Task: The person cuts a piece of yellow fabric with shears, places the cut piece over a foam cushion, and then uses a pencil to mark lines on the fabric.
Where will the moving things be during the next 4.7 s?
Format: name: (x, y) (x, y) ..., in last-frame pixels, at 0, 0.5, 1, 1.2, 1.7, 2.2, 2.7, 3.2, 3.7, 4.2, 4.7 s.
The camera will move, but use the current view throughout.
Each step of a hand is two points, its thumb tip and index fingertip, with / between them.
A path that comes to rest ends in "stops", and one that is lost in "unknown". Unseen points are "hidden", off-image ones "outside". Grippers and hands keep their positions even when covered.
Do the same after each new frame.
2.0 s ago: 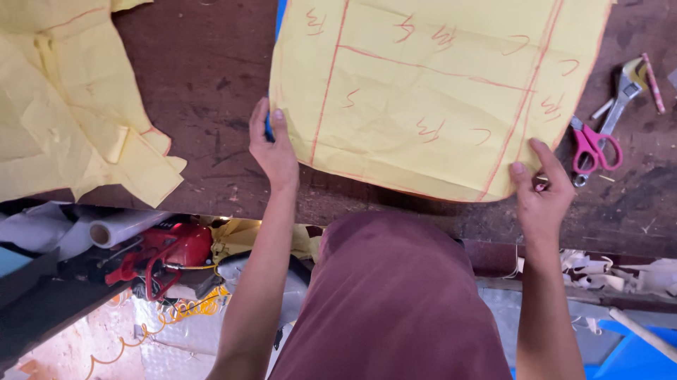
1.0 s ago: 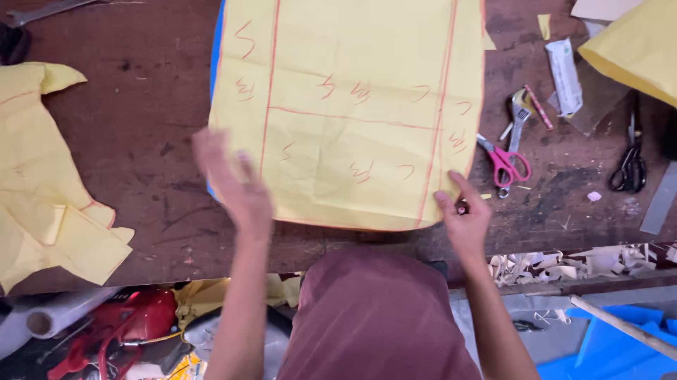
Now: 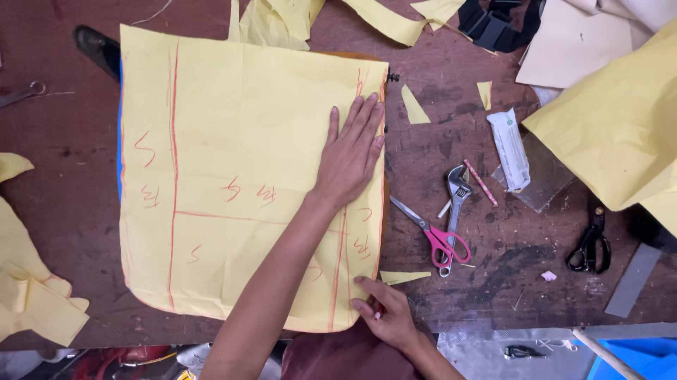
short red pencil: (379, 310) (383, 312) (419, 286) (444, 190) (404, 148) (409, 140) (402, 145) (398, 148) (399, 157) (403, 168) (407, 138)
left hand: (380, 138)/(379, 102) (386, 143)/(386, 119) (387, 164)/(382, 126) (386, 171)/(382, 121) (386, 176)/(384, 120) (386, 180)/(383, 122) (386, 178)/(382, 115) (384, 180)/(380, 115) (381, 186)/(386, 111) (382, 189)/(387, 111) (386, 191)/(390, 111)
right hand: (355, 301)/(359, 278) (360, 306)/(363, 283) (393, 279)/(391, 258) (426, 195)/(431, 183) (402, 157)/(401, 142) (404, 146)/(401, 129) (396, 149)/(394, 136) (394, 153)/(392, 139) (397, 162)/(394, 150) (404, 176)/(397, 163) (405, 143)/(402, 131)

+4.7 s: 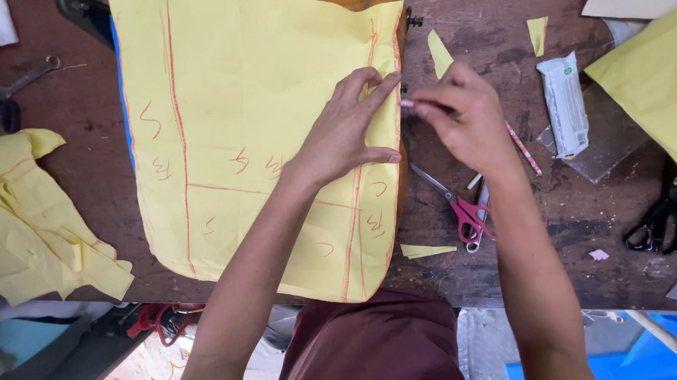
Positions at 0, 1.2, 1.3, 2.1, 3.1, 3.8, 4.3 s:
short red pencil: (419, 104) (517, 167) stops
pink-handled scissors: (460, 206) (465, 194) (460, 203) (410, 197) (406, 181) (379, 167) (369, 155)
left hand: (397, 165)/(399, 70) (380, 126)/(381, 87) (377, 126)/(378, 86) (375, 146)/(361, 81) (372, 144)/(353, 72) (354, 114)/(349, 69) (353, 114)/(346, 66)
right hand: (418, 108)/(414, 94) (480, 215)/(491, 203) (465, 225)/(470, 214) (427, 235)/(421, 215) (427, 223)/(424, 204) (404, 209)/(400, 201) (398, 198)/(396, 187)

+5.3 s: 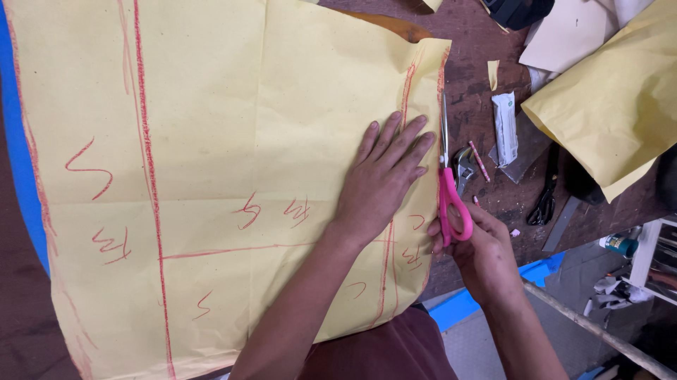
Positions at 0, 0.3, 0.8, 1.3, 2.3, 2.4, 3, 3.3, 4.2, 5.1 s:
yellow fabric pattern with red markings: (259, 184) (259, 184) (259, 184) (259, 184) (259, 184) (259, 184) (251, 174) (254, 171) (265, 152) (264, 161)
pink-handled scissors: (446, 177) (448, 168) (450, 163) (447, 156) (464, 195) (464, 203) stops
left hand: (426, 173)/(430, 134) (427, 171)/(432, 134) (428, 175)/(433, 139) (427, 175)/(432, 139) (425, 186)/(428, 140) (421, 187)/(424, 140) (406, 109)/(411, 73) (408, 93)/(409, 59) (405, 92)/(401, 60) (389, 207)/(400, 174)
right hand: (457, 212)/(437, 210) (461, 206)/(442, 205) (461, 197)/(440, 194) (455, 193)/(435, 189) (464, 212)/(474, 206) (465, 215)/(474, 205) (385, 227)/(407, 195) (384, 226)/(407, 196) (382, 247)/(401, 217) (354, 296)/(381, 251)

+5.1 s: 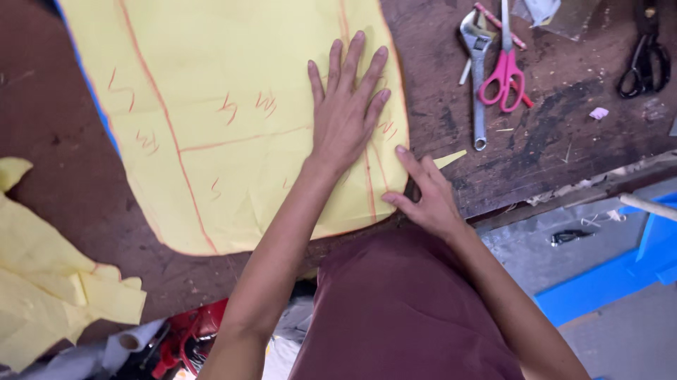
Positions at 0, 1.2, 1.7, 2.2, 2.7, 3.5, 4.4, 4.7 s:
yellow fabric pattern with red markings: (243, 90) (226, 87) (217, 80) (214, 111) (246, 85) (247, 68) (249, 69) (251, 73)
left hand: (387, 96)/(384, 54) (182, 229)/(161, 224) (156, 215)/(162, 219) (162, 221)/(130, 217) (199, 144)/(154, 132) (192, 136)/(140, 124) (196, 137)/(139, 125) (320, 149)/(298, 117)
right hand: (386, 198)/(401, 148) (381, 188)/(403, 118) (378, 186)/(403, 116) (393, 179)/(413, 121) (323, 160)/(318, 134) (303, 48)/(301, 9) (334, 119)/(334, 93) (337, 122)/(335, 96)

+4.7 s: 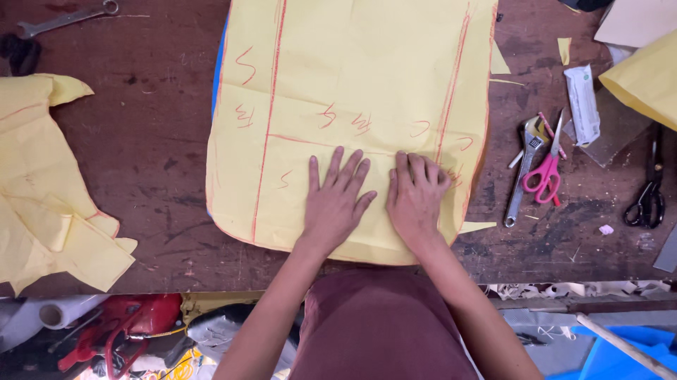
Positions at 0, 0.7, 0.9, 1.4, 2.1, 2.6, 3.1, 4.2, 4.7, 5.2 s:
yellow fabric pattern with red markings: (349, 111) (349, 118) (352, 122) (360, 145) (356, 125) (324, 112) (312, 100) (292, 68) (297, 27) (320, 31)
left hand: (371, 191)/(363, 158) (364, 193)/(354, 157) (364, 192)/(359, 158) (412, 256)/(423, 220) (315, 230)/(307, 204) (204, 196)/(186, 181) (203, 208)/(189, 192) (300, 46)/outside outside outside
right hand: (393, 175)/(401, 154) (437, 189)/(446, 167) (437, 186)/(447, 165) (442, 183)/(452, 162) (445, 190)/(453, 169) (409, 238)/(446, 218) (409, 232)/(438, 213) (270, 153)/(279, 125) (272, 128)/(282, 97) (273, 114)/(288, 86)

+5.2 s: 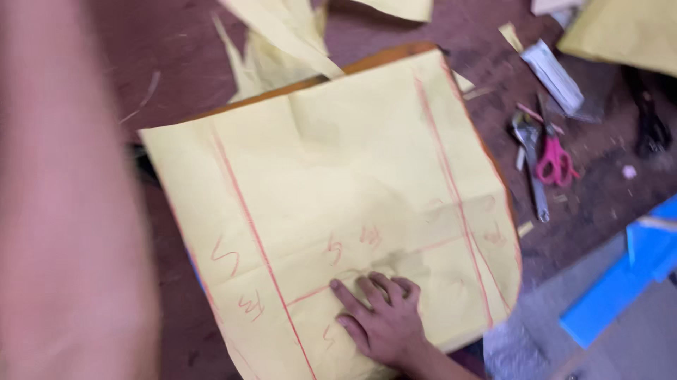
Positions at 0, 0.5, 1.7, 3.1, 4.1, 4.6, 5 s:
yellow fabric pattern with red markings: (338, 216) (321, 204) (381, 236) (369, 210) (366, 217) (368, 231) (367, 241)
long yellow fabric strip: (284, 34) outside outside outside outside outside hidden
left hand: (302, 23)/outside (278, 84)/(271, 70) (245, 341)/(209, 338) (261, 135)/(194, 107) (317, 49)/(295, 44) (322, 53)/(304, 91) unknown
right hand: (339, 313)/(336, 279) (342, 294)/(340, 262) (490, 184)/(531, 136) (488, 176)/(521, 130) (497, 164)/(528, 116) (494, 174)/(522, 125) (507, 203)/(538, 155)

